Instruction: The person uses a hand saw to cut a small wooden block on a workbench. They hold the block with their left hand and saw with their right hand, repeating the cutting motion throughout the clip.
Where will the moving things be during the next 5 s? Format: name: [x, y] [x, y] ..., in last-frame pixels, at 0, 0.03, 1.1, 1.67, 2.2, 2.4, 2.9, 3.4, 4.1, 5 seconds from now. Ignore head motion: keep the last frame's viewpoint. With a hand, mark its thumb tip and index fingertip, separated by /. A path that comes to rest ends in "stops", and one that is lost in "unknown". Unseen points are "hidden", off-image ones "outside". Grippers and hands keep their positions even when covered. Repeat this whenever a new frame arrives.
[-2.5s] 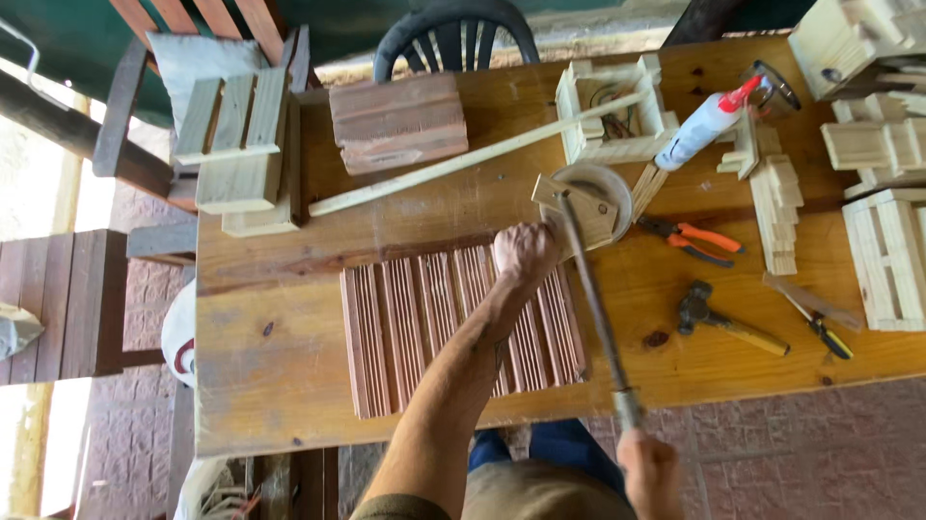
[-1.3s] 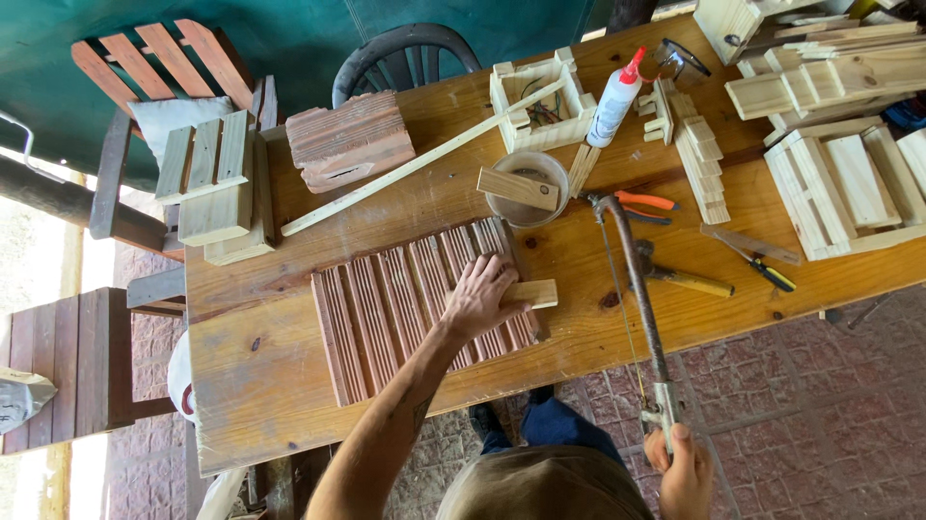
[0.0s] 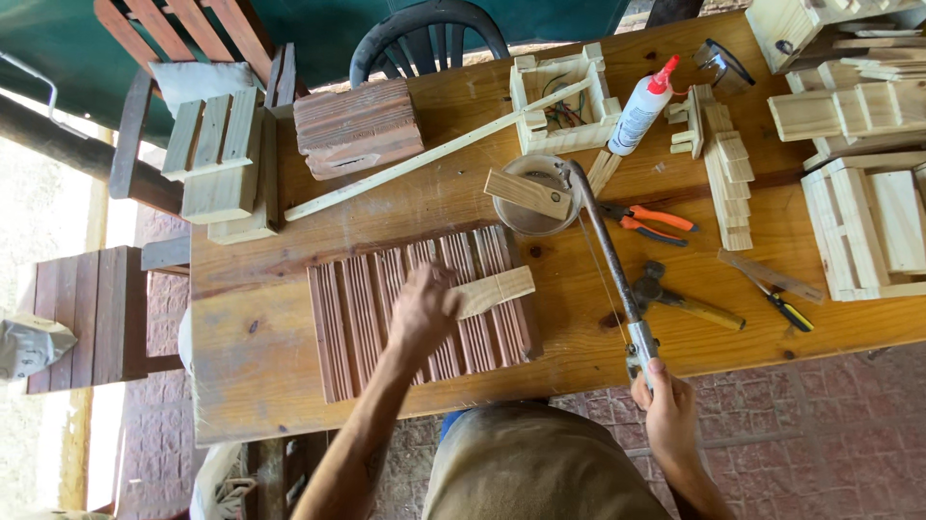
metal-framed hacksaw: [622, 285] [619, 281] [612, 300] [561, 288] [550, 293] [552, 290] [545, 268] [587, 292] [565, 290] [569, 301]
small flat wooden block: [491, 292] [494, 291] [520, 280] [532, 271] [533, 269] stops
left hand: [441, 287]/[449, 256] [456, 296]/[458, 262] [504, 302]/[502, 263] [520, 299]/[507, 262] [525, 293]/[510, 251] [526, 291]/[510, 251] [525, 296]/[510, 259] [521, 298]/[511, 265] [523, 294]/[515, 265] [526, 290]/[514, 256]
right hand: [654, 362]/[648, 407] [651, 360]/[643, 405] [634, 385]/[621, 431] [606, 369]/[603, 412] [562, 405]/[558, 386] [567, 379]/[593, 406] [553, 352]/[569, 385] [594, 386]/[600, 417] [567, 378]/[573, 409] [578, 387]/[585, 419]

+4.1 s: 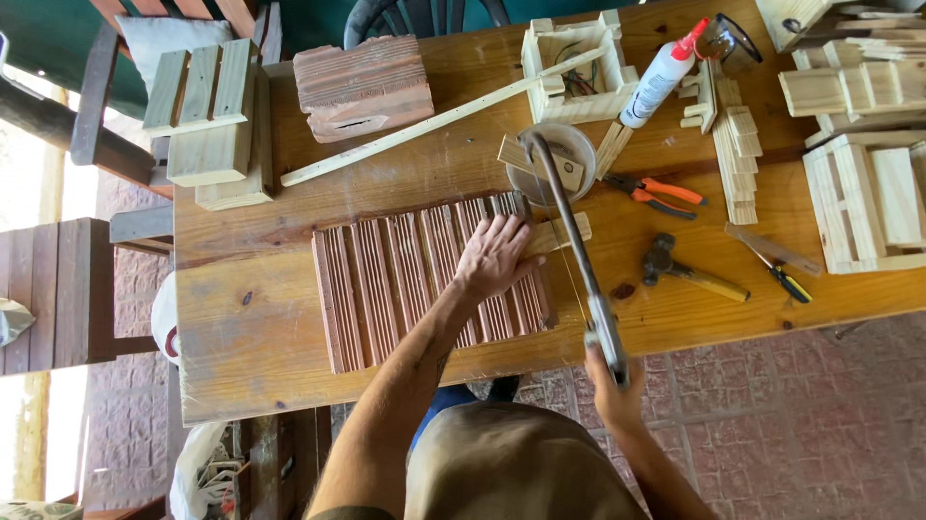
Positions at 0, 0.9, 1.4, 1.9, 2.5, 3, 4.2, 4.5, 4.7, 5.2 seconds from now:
metal-framed hacksaw: [582, 257] [589, 266] [574, 240] [570, 203] [590, 270] [583, 248] [587, 233] [588, 236] [588, 234] [587, 218]
left hand: [537, 261]/[530, 232] [542, 257]/[528, 223] [541, 261]/[529, 226] [542, 257]/[529, 224] [542, 260]/[530, 225] [544, 258]/[534, 225] [562, 263]/[543, 231] stops
right hand: [584, 344]/[590, 375] [598, 352]/[605, 383] [581, 329]/[597, 364] [574, 303]/[592, 336] [593, 363]/[586, 372] [588, 343]/[593, 369] [591, 333]/[605, 361] [589, 336]/[602, 357] [595, 330]/[608, 356] [590, 319]/[610, 356]

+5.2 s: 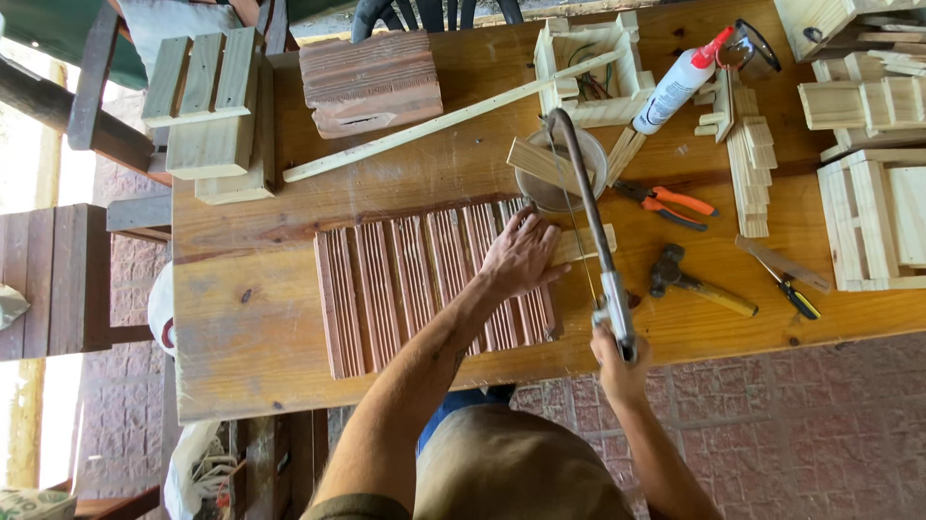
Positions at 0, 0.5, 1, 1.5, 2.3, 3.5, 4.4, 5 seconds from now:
metal-framed hacksaw: [598, 233] [605, 271] [616, 295] [606, 247] [616, 283] [607, 249] [621, 269] [619, 272]
right hand: [597, 335]/[616, 374] [605, 373]/[620, 399] [613, 391]/[622, 420] [600, 344]/[611, 373] [612, 392]/[608, 391] [607, 355]/[616, 379] [603, 369]/[618, 383] [615, 382]/[613, 397]

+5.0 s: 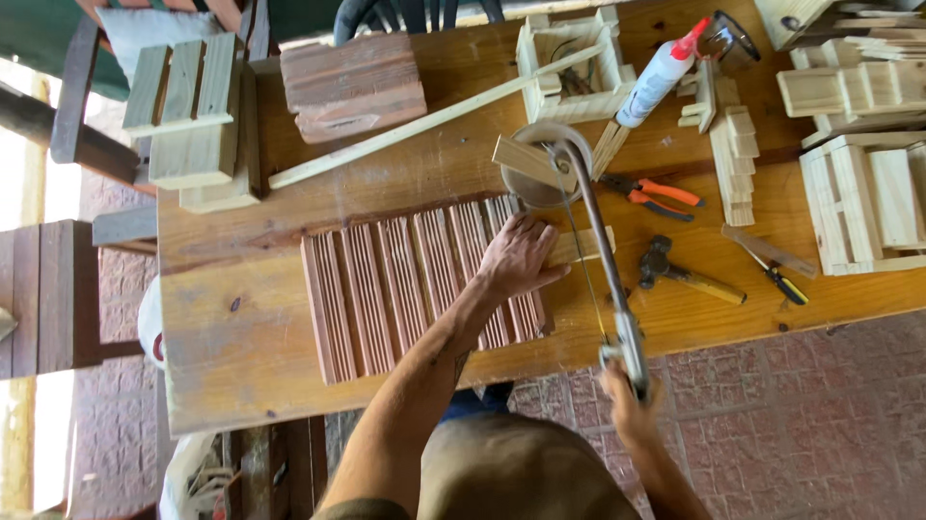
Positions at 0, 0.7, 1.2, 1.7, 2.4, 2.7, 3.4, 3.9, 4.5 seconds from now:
metal-framed hacksaw: [609, 264] [611, 256] [613, 234] [613, 280] [603, 255] [609, 232] [616, 282] [608, 245] [604, 248]
left hand: [569, 271]/[552, 238] [565, 276]/[551, 240] [568, 290]/[557, 251] [571, 278]/[555, 242] [571, 274]/[554, 242] [570, 275]/[551, 245] [574, 275]/[555, 241] stops
right hand: [609, 374]/[607, 389] [600, 355]/[606, 383] [586, 332]/[597, 365] [602, 376]/[604, 390] [597, 352]/[610, 377] [586, 329]/[603, 357] [603, 381]/[620, 406] [605, 343]/[602, 340] [602, 351]/[615, 373]

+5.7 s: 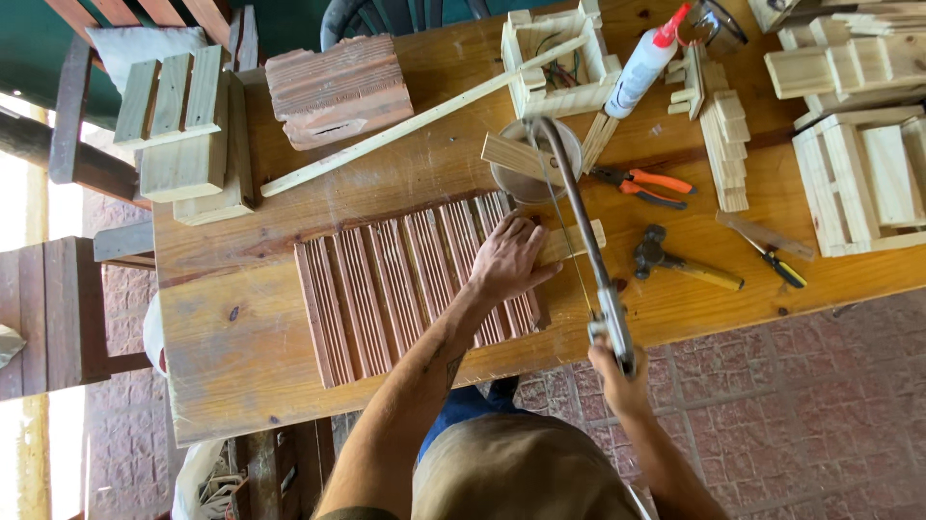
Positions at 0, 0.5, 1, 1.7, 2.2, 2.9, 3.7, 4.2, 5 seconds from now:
metal-framed hacksaw: [590, 244] [579, 220] [578, 215] [600, 270] [584, 238] [595, 277] [595, 227] [604, 280] [593, 244]
right hand: [594, 342]/[608, 370] [583, 325]/[578, 320] [586, 327]/[601, 349] [598, 369]/[613, 377] [586, 341]/[601, 359] [595, 376]/[608, 379] [575, 328]/[583, 355] [601, 386]/[603, 399] [598, 354]/[605, 370]

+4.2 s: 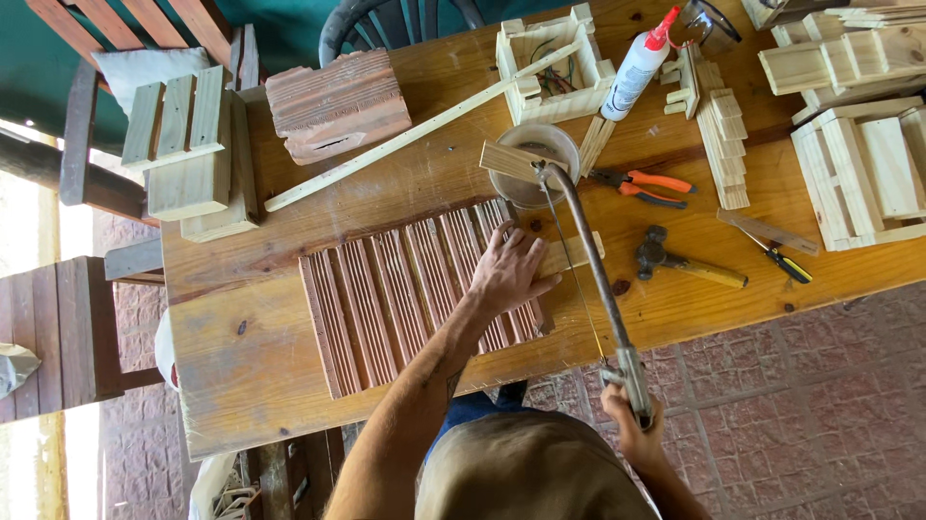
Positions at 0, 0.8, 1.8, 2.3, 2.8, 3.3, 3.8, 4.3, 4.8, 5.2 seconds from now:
metal-framed hacksaw: [605, 292] [592, 257] [580, 246] [561, 241] [560, 242] [573, 274] [557, 221] [557, 232] [550, 219] [583, 271]
small flat wooden block: [566, 254] [565, 250] [560, 252] [544, 248] stops
left hand: [561, 284]/[546, 245] [561, 276]/[545, 238] [555, 280]/[539, 244] [525, 249]/[517, 225] [526, 256]/[520, 235] [532, 278]/[524, 237] [540, 275]/[529, 235] [541, 273]/[530, 234] [532, 278]/[524, 242] [539, 273]/[529, 232]
right hand: [607, 398]/[610, 412] [602, 366]/[610, 382] [584, 342]/[600, 374] [572, 337]/[591, 367] [562, 342]/[580, 370] [584, 380]/[596, 404] [573, 326]/[582, 343] [571, 341]/[590, 360] [565, 316]/[578, 341] [600, 375]/[597, 380]

